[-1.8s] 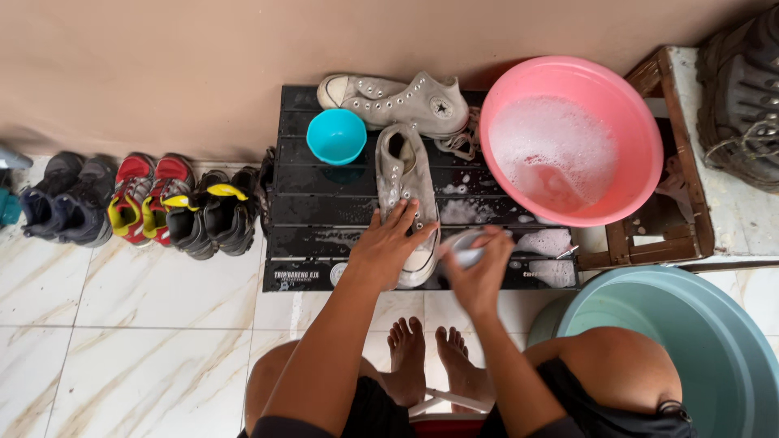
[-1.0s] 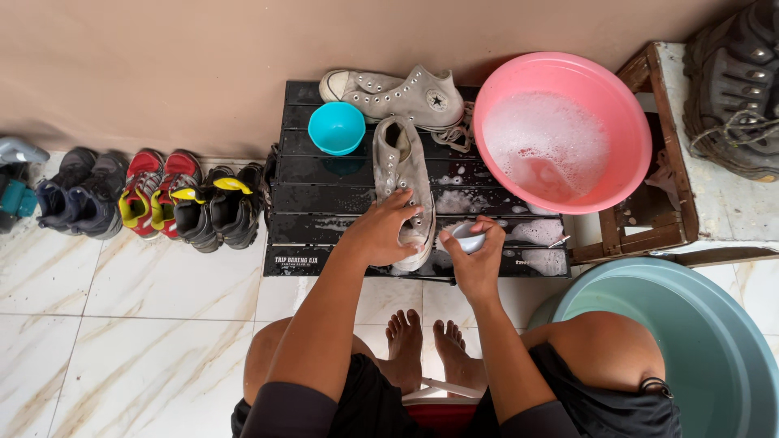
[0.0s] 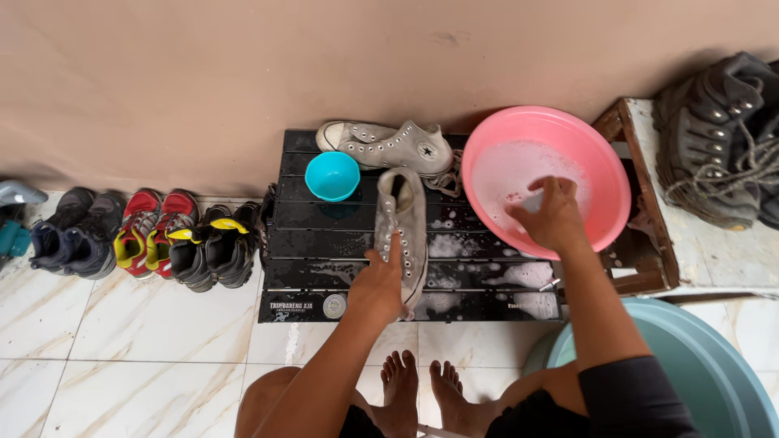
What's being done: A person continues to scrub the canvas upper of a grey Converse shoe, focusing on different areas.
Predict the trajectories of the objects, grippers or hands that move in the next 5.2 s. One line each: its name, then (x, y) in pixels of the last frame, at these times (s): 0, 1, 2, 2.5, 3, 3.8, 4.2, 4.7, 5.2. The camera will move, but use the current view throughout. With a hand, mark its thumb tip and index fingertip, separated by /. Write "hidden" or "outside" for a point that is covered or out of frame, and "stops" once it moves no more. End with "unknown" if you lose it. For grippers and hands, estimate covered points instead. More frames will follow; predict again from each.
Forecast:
grey canvas high-top sneaker: (403, 237) (401, 239) (397, 237) (399, 242) (405, 242) (399, 250) (400, 253) (401, 252) (403, 248)
pale blue-grey scrub brush: (531, 204) (417, 273) (415, 275) (416, 272) (412, 286) (415, 290) (460, 227) (520, 212) (445, 239)
left hand: (410, 319)/(391, 236) (397, 249)/(393, 224) (370, 200)/(370, 207) (366, 207)/(365, 210) (406, 190)/(373, 185) (371, 193)/(370, 207) (377, 194)/(371, 204) (384, 210)/(377, 223) (365, 215)/(372, 223)
right hand: (510, 214)/(533, 191) (415, 303)/(403, 257) (408, 308)/(406, 262) (404, 304)/(407, 257) (405, 318)/(405, 275) (411, 319)/(409, 278) (445, 255)/(456, 211) (498, 228)/(528, 201) (429, 265)/(443, 208)

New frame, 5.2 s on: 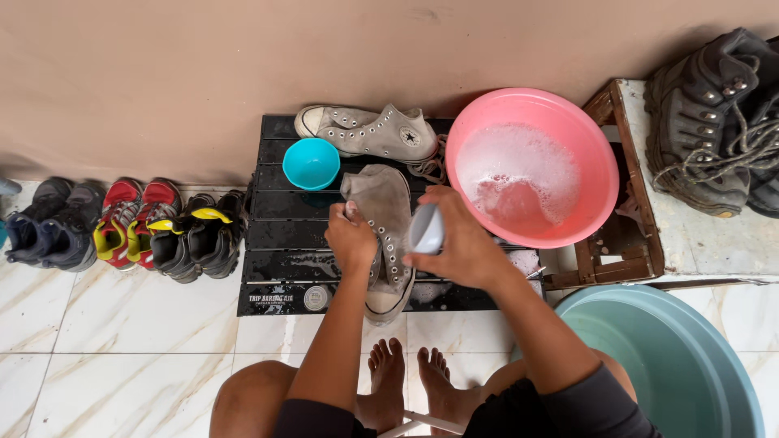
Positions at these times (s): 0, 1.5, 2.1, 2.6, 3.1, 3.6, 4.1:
pale blue-grey scrub brush: (425, 230) (403, 266) (411, 253) (411, 253) (408, 267) (405, 283) (402, 288)
left hand: (347, 205)/(355, 212) (378, 202)/(373, 210) (375, 203)/(371, 211) (372, 201)/(368, 211) stops
right hand: (409, 257)/(422, 197) (389, 296)/(402, 254) (398, 274)/(418, 242) (398, 274)/(421, 237) (395, 290)/(411, 248) (398, 310)/(404, 266) (395, 320)/(403, 280)

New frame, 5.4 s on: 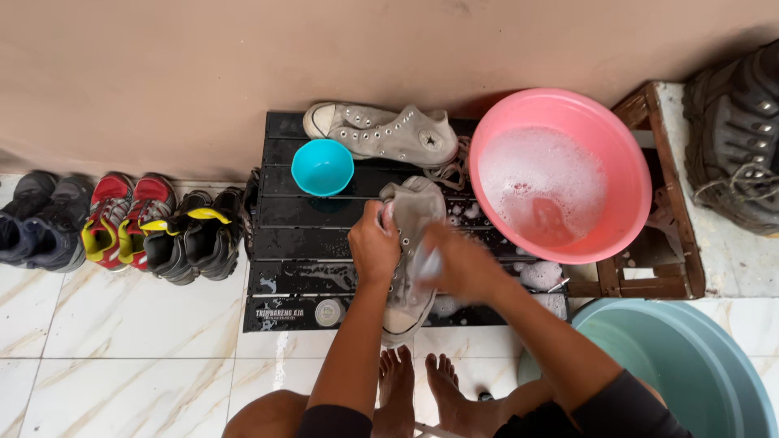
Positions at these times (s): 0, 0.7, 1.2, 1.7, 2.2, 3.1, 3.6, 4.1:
pale blue-grey scrub brush: (426, 264) (418, 269) (422, 253) (426, 251) (427, 254) (433, 245) (434, 238) (434, 238)
right hand: (419, 286)/(428, 256) (410, 294)/(423, 251) (411, 277)/(426, 248) (417, 275)/(429, 245) (418, 271)/(429, 238) (423, 268)/(439, 241) (425, 261)/(443, 235) (425, 258)/(442, 233)

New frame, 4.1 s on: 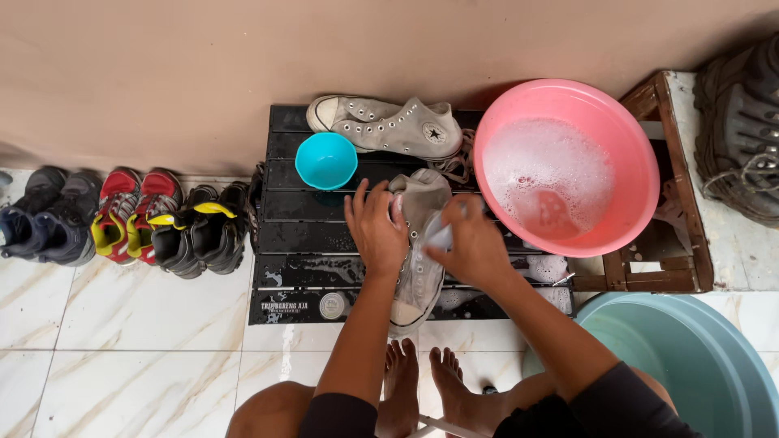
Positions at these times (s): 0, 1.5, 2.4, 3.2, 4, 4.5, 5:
pale blue-grey scrub brush: (438, 234) (434, 238) (432, 236) (433, 262) (436, 295) (434, 295) (428, 298)
right hand: (430, 253)/(446, 228) (426, 259)/(441, 235) (423, 256)/(438, 230) (425, 283)/(436, 254) (424, 325)/(432, 287) (425, 321)/(430, 286) (422, 327)/(421, 289)

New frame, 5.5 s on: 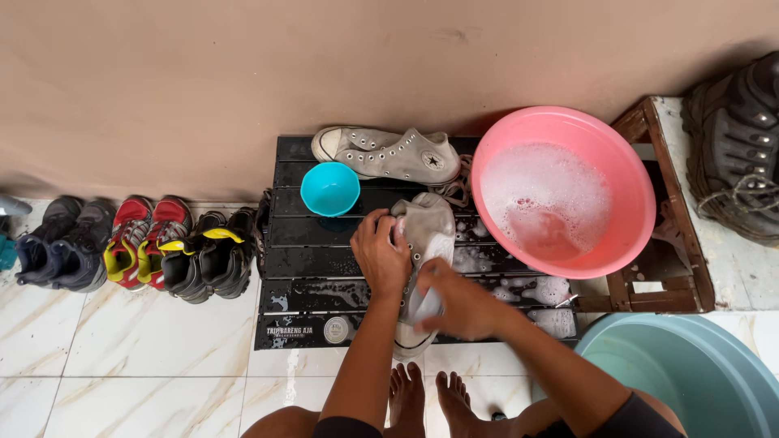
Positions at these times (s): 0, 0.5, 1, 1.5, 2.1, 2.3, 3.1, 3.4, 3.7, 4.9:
pale blue-grey scrub brush: (425, 304) (424, 294) (418, 306) (420, 304) (455, 266) (448, 278) (444, 274) (424, 305) (428, 293) (432, 284)
right hand: (419, 331)/(425, 298) (419, 322)/(425, 291) (414, 333)/(417, 301) (416, 335)/(418, 301) (448, 285)/(458, 257) (439, 296)/(447, 259) (440, 294)/(446, 264) (424, 319)/(425, 289) (418, 311)/(429, 281) (421, 301)/(430, 268)

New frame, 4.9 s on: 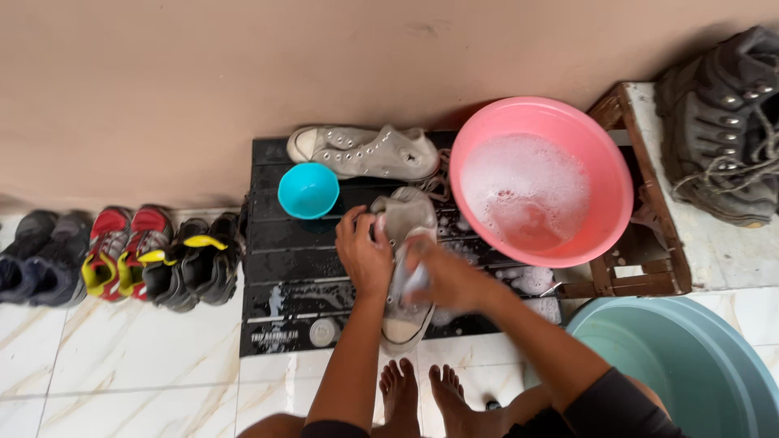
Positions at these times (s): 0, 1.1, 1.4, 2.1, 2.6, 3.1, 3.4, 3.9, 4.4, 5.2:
grey canvas high-top sneaker: (405, 255) (408, 264) (407, 255) (409, 262) (406, 262) (398, 258) (390, 263) stops
pale blue-grey scrub brush: (415, 281) (424, 252) (418, 306) (424, 324) (520, 213) (503, 210) (411, 289) (397, 302) (402, 292) (411, 263)
left hand: (381, 216)/(376, 225) (384, 215)/(377, 223) (384, 215)/(378, 222) (379, 214)/(377, 222) (392, 223)/(379, 228) (372, 246)/(372, 252) (376, 252)/(368, 261) (383, 254)/(377, 265) (382, 254)/(377, 262) (382, 250)/(370, 250)
right hand: (406, 299)/(413, 265) (423, 274)/(431, 250) (419, 329)/(413, 298) (415, 348)/(418, 314) (502, 233)/(527, 211) (493, 230)/(506, 204) (408, 320)/(411, 285) (395, 328)/(399, 295) (399, 317)/(403, 288) (404, 285)/(415, 259)

